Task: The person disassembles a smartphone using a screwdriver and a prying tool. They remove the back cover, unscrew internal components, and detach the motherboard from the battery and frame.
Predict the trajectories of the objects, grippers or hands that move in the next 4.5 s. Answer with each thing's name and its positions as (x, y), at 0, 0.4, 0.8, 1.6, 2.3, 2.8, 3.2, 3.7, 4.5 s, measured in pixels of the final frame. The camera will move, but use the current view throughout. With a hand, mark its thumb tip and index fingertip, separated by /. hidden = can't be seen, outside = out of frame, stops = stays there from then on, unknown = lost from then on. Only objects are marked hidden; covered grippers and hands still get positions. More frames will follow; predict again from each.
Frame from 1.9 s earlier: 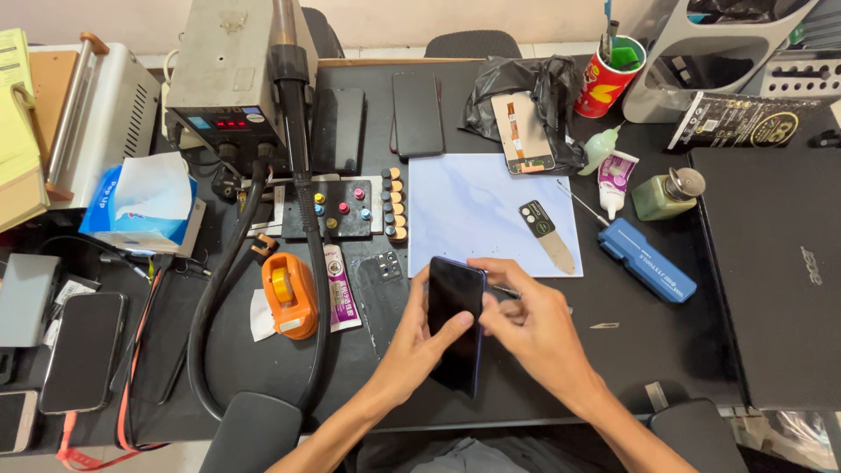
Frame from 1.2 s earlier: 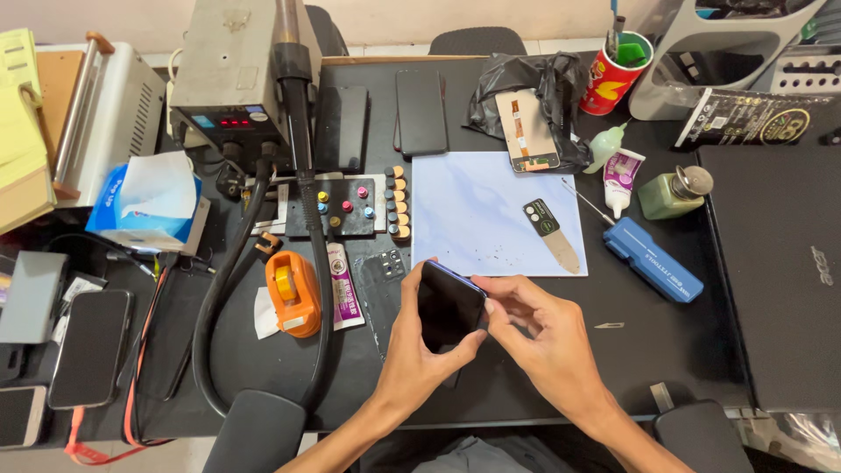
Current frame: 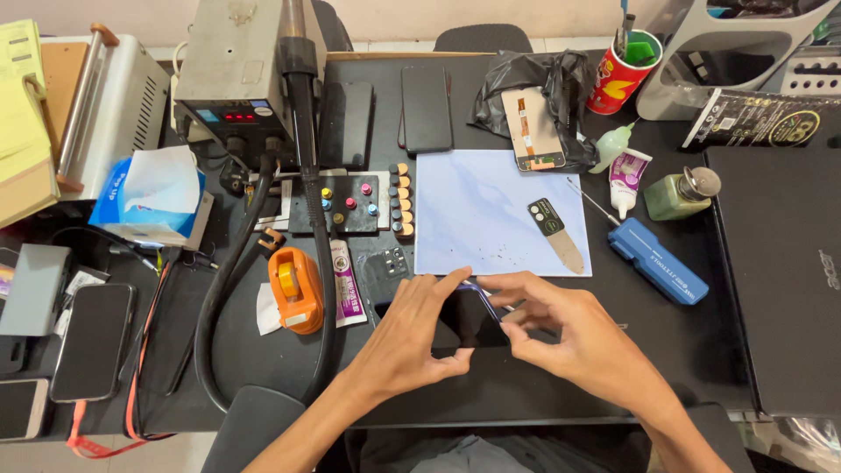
blue smartphone with back cover removed: (453, 318) (446, 326) (447, 329) (451, 329) (447, 327) (456, 340) (457, 338) (451, 339) (455, 319)
left hand: (464, 354)/(462, 266) (458, 355)/(471, 282) (459, 364)/(476, 295) (466, 362)/(473, 276) (456, 354)/(476, 280) (466, 367)/(495, 303) (468, 366)/(493, 296) (462, 371)/(493, 305) (470, 342)/(529, 345)
right hand: (514, 337)/(487, 285) (502, 327)/(487, 294) (503, 323)/(496, 310) (507, 324)/(486, 303) (502, 321)/(490, 301) (523, 337)/(504, 326) (524, 347)/(504, 319) (523, 352)/(508, 330) (512, 356)/(494, 327)

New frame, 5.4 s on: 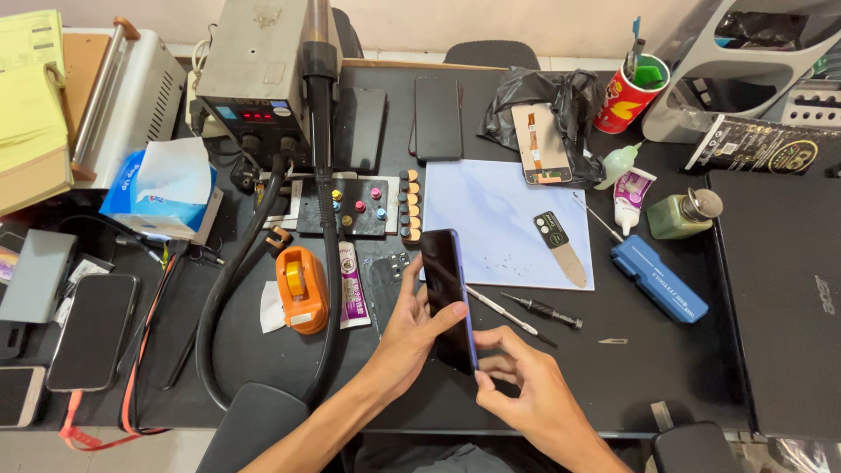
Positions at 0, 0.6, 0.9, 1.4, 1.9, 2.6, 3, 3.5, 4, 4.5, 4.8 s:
blue smartphone with back cover removed: (449, 300) (446, 302) (456, 310) (460, 313) (454, 308) (456, 309) (455, 308) (453, 308) (461, 316) (476, 329) (477, 326)
left hand: (458, 310)/(428, 252) (453, 306)/(430, 250) (463, 315)/(441, 256) (461, 311)/(447, 266) (462, 310)/(436, 254) (461, 310)/(438, 256) (461, 309)/(438, 257) (461, 310)/(436, 258) (468, 316)/(449, 264) (481, 330)/(470, 272) (483, 332)/(462, 267)
right hand: (476, 383)/(472, 346) (471, 355)/(477, 352) (473, 330)/(485, 332) (486, 311)/(480, 311) (478, 324)/(482, 308) (477, 323)/(479, 305) (478, 322)/(481, 302) (478, 322)/(479, 302) (488, 302)/(480, 304) (501, 292)/(494, 262) (501, 299)/(496, 257)

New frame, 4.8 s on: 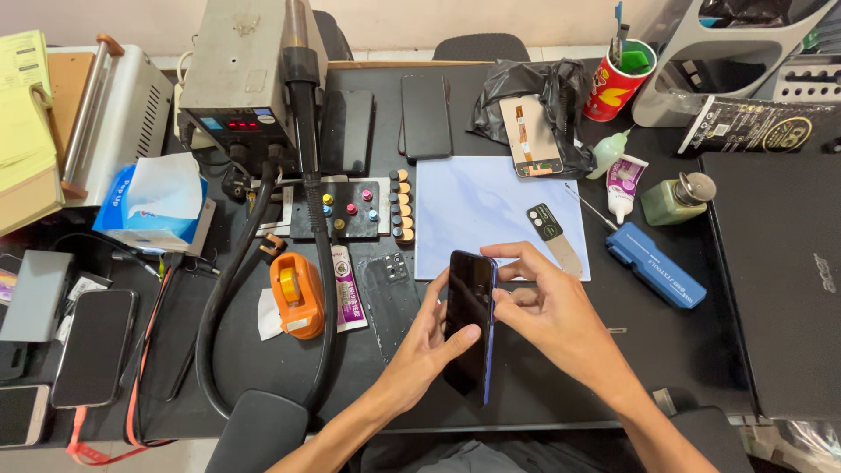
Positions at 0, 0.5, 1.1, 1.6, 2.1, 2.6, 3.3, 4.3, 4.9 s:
blue smartphone with back cover removed: (470, 326) (463, 322) (463, 306) (466, 309) (440, 347) (434, 360) (434, 362) (431, 317) (433, 318)
left hand: (476, 331)/(455, 267) (489, 350)/(442, 265) (474, 345)/(435, 255) (467, 352)/(439, 259) (403, 342)/(490, 311) (388, 349)/(506, 327) (389, 353)/(503, 334) (428, 329)/(478, 276) (423, 341)/(476, 278)
right hand: (492, 298)/(486, 256) (496, 284)/(485, 272) (510, 289)/(501, 290) (512, 302)/(507, 300) (529, 280)/(505, 286) (538, 282)/(512, 289) (533, 289)/(510, 298) (536, 313)/(553, 295) (501, 295)/(517, 280)

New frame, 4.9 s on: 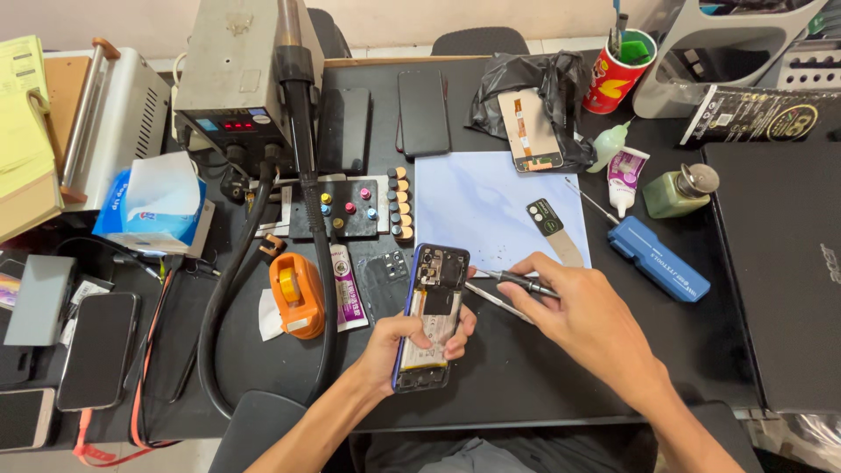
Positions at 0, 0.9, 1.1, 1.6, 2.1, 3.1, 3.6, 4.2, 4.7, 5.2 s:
blue smartphone with back cover removed: (431, 317) (437, 322) (438, 323) (437, 323) (440, 327) (438, 328) (440, 325) (438, 325) (441, 327) (443, 331)
black precision screwdriver: (524, 282) (521, 285) (516, 288) (511, 290) (512, 294) (515, 300) (509, 296) (517, 299) (509, 284) (503, 294)
left hand: (421, 340)/(474, 275) (431, 353)/(470, 312) (435, 352)/(467, 331) (445, 352)/(484, 300) (444, 350)/(474, 284) (439, 351)/(473, 285) (436, 348)/(471, 288) (443, 350)/(465, 323) (437, 353)/(469, 337) (441, 360)/(468, 342)
right hand: (499, 292)/(515, 276) (509, 282)/(519, 292) (515, 272)/(523, 299) (509, 278)/(523, 299) (500, 289)/(513, 286) (497, 303)/(517, 276) (506, 293)/(515, 304) (495, 308)/(508, 286) (483, 296)/(490, 279) (484, 300)/(490, 283)

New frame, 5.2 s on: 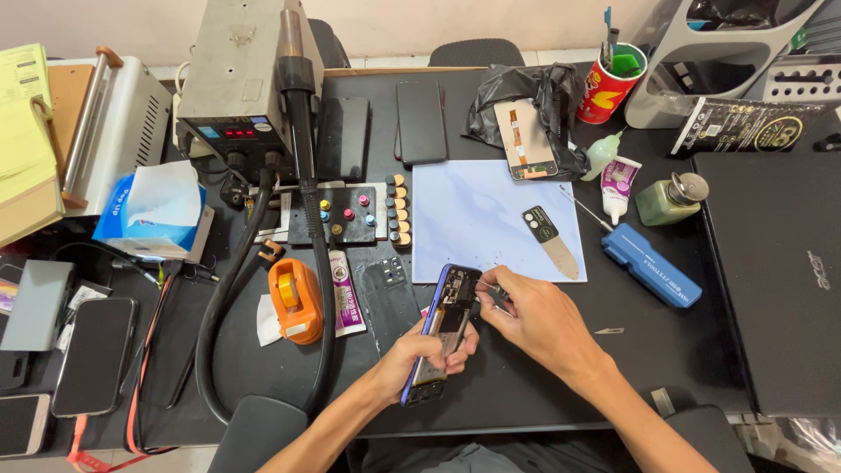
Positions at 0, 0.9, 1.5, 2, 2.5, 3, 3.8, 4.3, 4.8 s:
blue smartphone with back cover removed: (440, 334) (440, 333) (436, 330) (426, 325) (427, 324) (429, 324) (427, 321) (430, 323) (432, 326)
black precision screwdriver: (499, 297) (503, 293) (495, 305) (499, 298) (501, 294) (504, 295) (492, 301) stops
left hand: (438, 362)/(465, 345) (438, 358)/(463, 336) (431, 354)/(463, 325) (417, 346)/(470, 283) (415, 347)/(471, 279) (418, 346)/(473, 286) (416, 344)/(469, 282) (423, 347)/(470, 288) (424, 351)/(471, 297)
right hand: (481, 303)/(487, 286) (478, 300)/(483, 284) (473, 306)/(474, 286) (489, 312)/(480, 284) (492, 307)/(483, 281) (492, 308)/(487, 282) (515, 256)/(522, 248) (477, 320)/(486, 290) (474, 317)/(480, 288)

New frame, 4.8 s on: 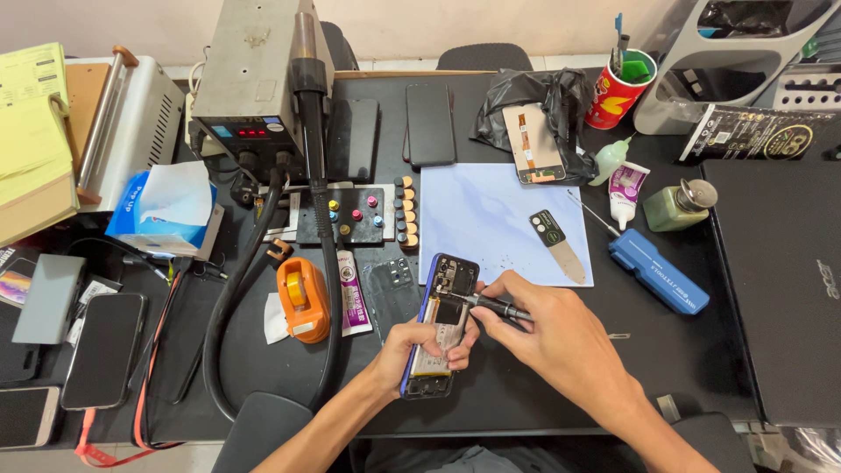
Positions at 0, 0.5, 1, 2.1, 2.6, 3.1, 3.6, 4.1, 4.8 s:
black precision screwdriver: (497, 306) (501, 308) (503, 309) (489, 310) (499, 309) (529, 318) (555, 327) (578, 334) hidden
left hand: (431, 350)/(477, 297) (433, 352)/(478, 295) (441, 353)/(480, 292) (439, 355)/(475, 296) (439, 347)/(475, 289) (438, 347)/(475, 287) (441, 308)/(480, 288) (428, 285)/(481, 288) (429, 286)/(480, 289)
right hand: (482, 317)/(488, 289) (482, 313)/(490, 294) (487, 304)/(512, 307) (490, 314)/(503, 307) (490, 323)/(505, 298) (515, 271)/(525, 269) (531, 262)/(539, 260) (551, 290)/(556, 264) (516, 293)/(511, 282)

